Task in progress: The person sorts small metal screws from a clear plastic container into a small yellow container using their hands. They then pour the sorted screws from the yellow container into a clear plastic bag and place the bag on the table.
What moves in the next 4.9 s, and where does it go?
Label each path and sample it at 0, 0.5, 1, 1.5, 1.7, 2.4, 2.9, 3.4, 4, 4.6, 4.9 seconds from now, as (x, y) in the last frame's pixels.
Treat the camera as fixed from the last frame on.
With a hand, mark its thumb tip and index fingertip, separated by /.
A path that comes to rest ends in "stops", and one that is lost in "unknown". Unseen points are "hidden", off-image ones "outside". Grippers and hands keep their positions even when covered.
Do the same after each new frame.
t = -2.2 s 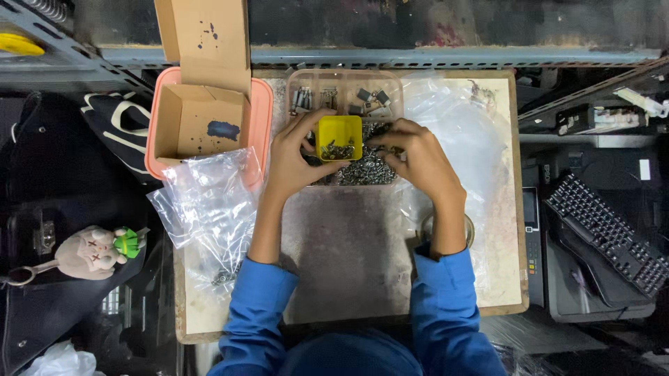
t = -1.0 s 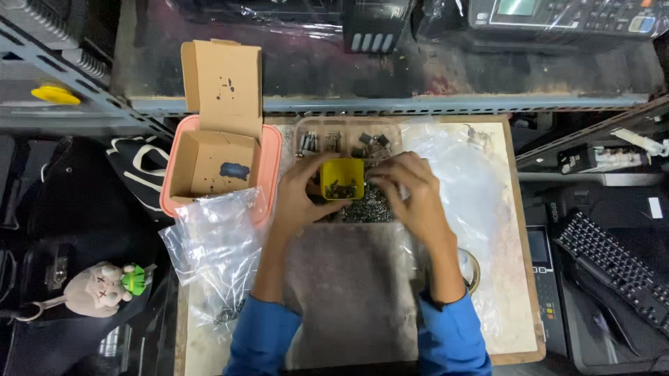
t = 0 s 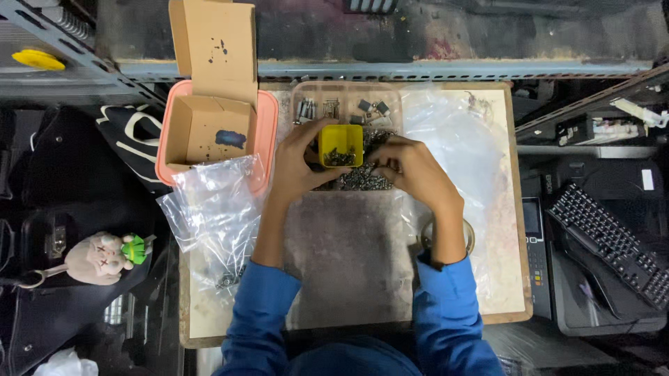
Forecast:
right hand: (375, 173)/(373, 168) (371, 166)/(369, 164) (362, 153)/(356, 153) (369, 166)/(369, 164) (378, 155)/(379, 153) (379, 170)/(376, 166) (379, 171)/(375, 165) (375, 167)/(374, 163) (370, 146)/(367, 145) (369, 180)/(371, 173) (374, 170)/(374, 164)

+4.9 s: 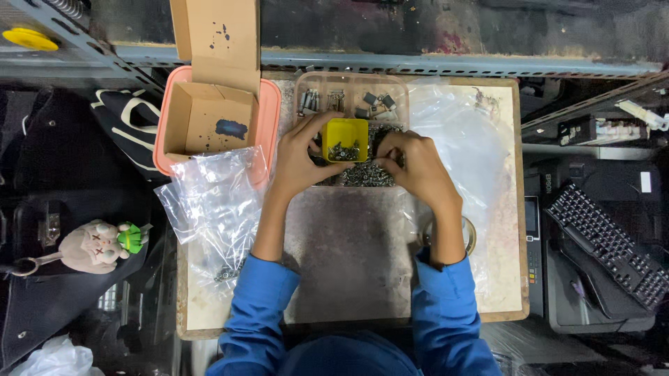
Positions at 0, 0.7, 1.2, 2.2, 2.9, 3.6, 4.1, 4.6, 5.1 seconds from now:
right hand: (378, 164)/(378, 158) (370, 157)/(370, 155) (359, 145)/(356, 135) (378, 163)/(379, 157) (375, 135)/(373, 133) (374, 156)/(373, 154) (373, 159)/(372, 159) (376, 138)/(368, 140) (379, 160)/(377, 153)

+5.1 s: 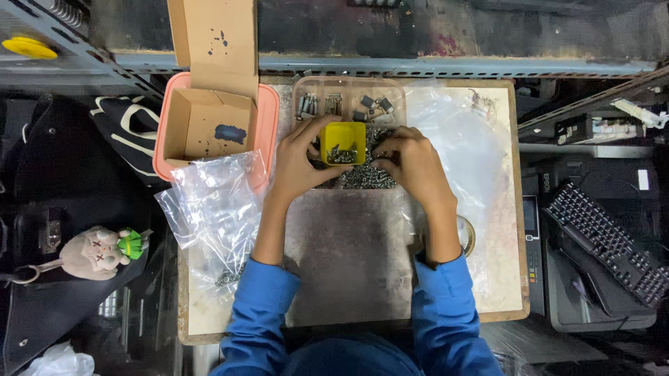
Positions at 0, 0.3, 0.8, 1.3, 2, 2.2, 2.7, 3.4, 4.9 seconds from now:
small yellow square container: (343, 143) (342, 143) (341, 143) (343, 143) (343, 143) (343, 143) (344, 144) (357, 274) (351, 308)
clear plastic bag: hidden hidden hidden hidden hidden hidden hidden (443, 190) (371, 322)
batch of small metal screws: (342, 156) (342, 156) (341, 155) (342, 156) (341, 156) (342, 156) (344, 154) (353, 275) hidden
left hand: (352, 165)/(340, 116) (350, 168)/(340, 118) (351, 167)/(340, 118) (351, 166)/(339, 118) (352, 167)/(339, 117) (352, 167)/(340, 118) (347, 167)/(335, 119) (361, 287)/(347, 241) (305, 331)/(289, 280)
right hand: (377, 163)/(375, 156) (380, 164)/(377, 159) (379, 166)/(375, 157) (386, 154)/(386, 145) (379, 150)/(376, 149) (369, 140)/(367, 137) (521, 162)/(513, 151) (442, 221)/(461, 211) (412, 326)/(432, 298)

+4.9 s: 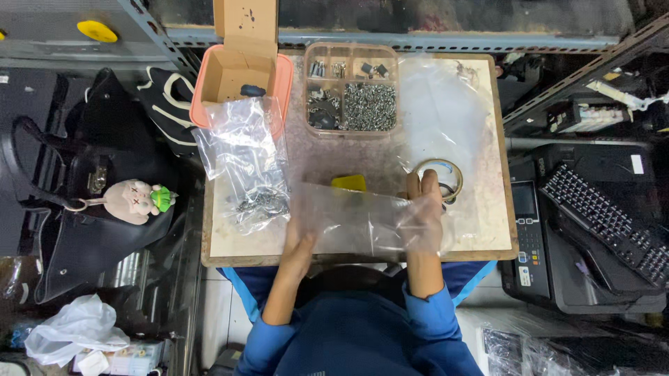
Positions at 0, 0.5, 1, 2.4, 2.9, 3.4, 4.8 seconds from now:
small yellow square container: (348, 187) (348, 187) (348, 187) (366, 219) (363, 221) (370, 220) (372, 214)
clear plastic bag: (368, 220) (346, 204) (361, 232) (296, 180) (280, 190) (261, 206) (325, 205)
left hand: (312, 227)/(300, 197) (349, 198)/(329, 201) (353, 213)/(366, 213) (318, 202)/(284, 144) (325, 229)/(298, 151) (312, 245)/(295, 158) (385, 249)/(375, 229)
right hand: (401, 216)/(418, 197) (345, 217)/(354, 213) (340, 210)/(348, 193) (369, 239)/(376, 193) (363, 242)/(380, 196) (364, 236)/(393, 211) (367, 248)/(394, 195)

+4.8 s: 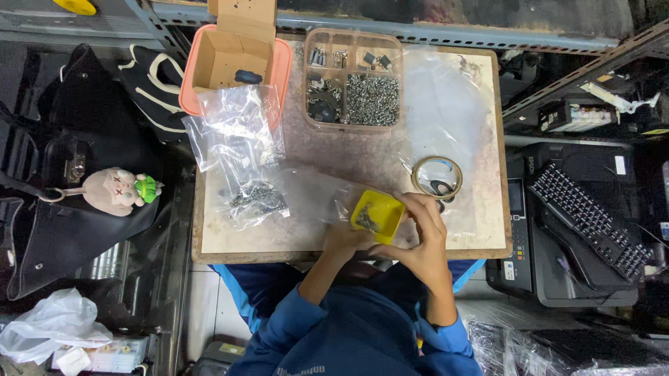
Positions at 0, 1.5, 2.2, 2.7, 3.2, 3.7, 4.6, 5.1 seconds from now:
small yellow square container: (377, 215) (389, 199) (394, 167) (422, 175) (453, 146) (376, 181) (376, 181) (371, 180)
clear plastic bag: (319, 198) (393, 200) (388, 188) (357, 200) (346, 240) (345, 255) (271, 172) (232, 152)
batch of small metal screws: (366, 219) hidden hidden hidden (327, 207) (327, 208) (289, 218) (261, 202)
left hand: (379, 245)/(370, 225) (415, 213)/(398, 162) (384, 182)/(383, 137) (373, 180)/(377, 183) (297, 186)/(314, 172) (308, 248)/(310, 231) (267, 224)/(265, 245) (225, 204)/(211, 201)
right hand: (367, 248)/(398, 195) (410, 187)/(390, 186) (428, 177)/(380, 150) (441, 187)/(431, 152) (455, 161)/(461, 128) (384, 216)/(388, 202) (282, 134)/(271, 139) (358, 181)/(364, 160)

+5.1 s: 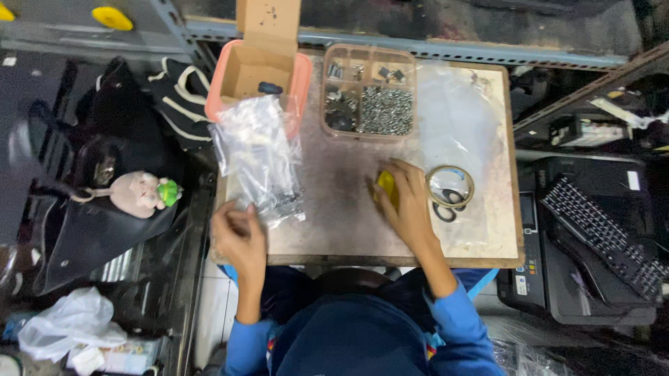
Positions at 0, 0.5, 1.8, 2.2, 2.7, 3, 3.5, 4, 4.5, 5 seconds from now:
small yellow square container: (387, 186) (364, 170) (365, 91) (369, 100) (371, 102) (355, 88) (363, 97) (362, 94) (363, 99) (363, 103)
left hand: (247, 206)/(234, 203) (371, 191)/(354, 152) (381, 103)/(356, 64) (386, 119)/(368, 71) (387, 118)/(367, 73) (370, 104)/(345, 64) (374, 112)/(359, 68) (375, 110)/(358, 66) (376, 114)/(358, 71) (373, 117)/(358, 74)
right hand: (374, 186)/(381, 166) (387, 158)/(388, 145) (396, 104)/(392, 96) (395, 84)/(394, 75) (376, 98)/(377, 86) (394, 98)/(389, 88) (384, 107)/(378, 91) (389, 98)/(381, 95) (387, 104)/(388, 91) (376, 84)/(372, 76)

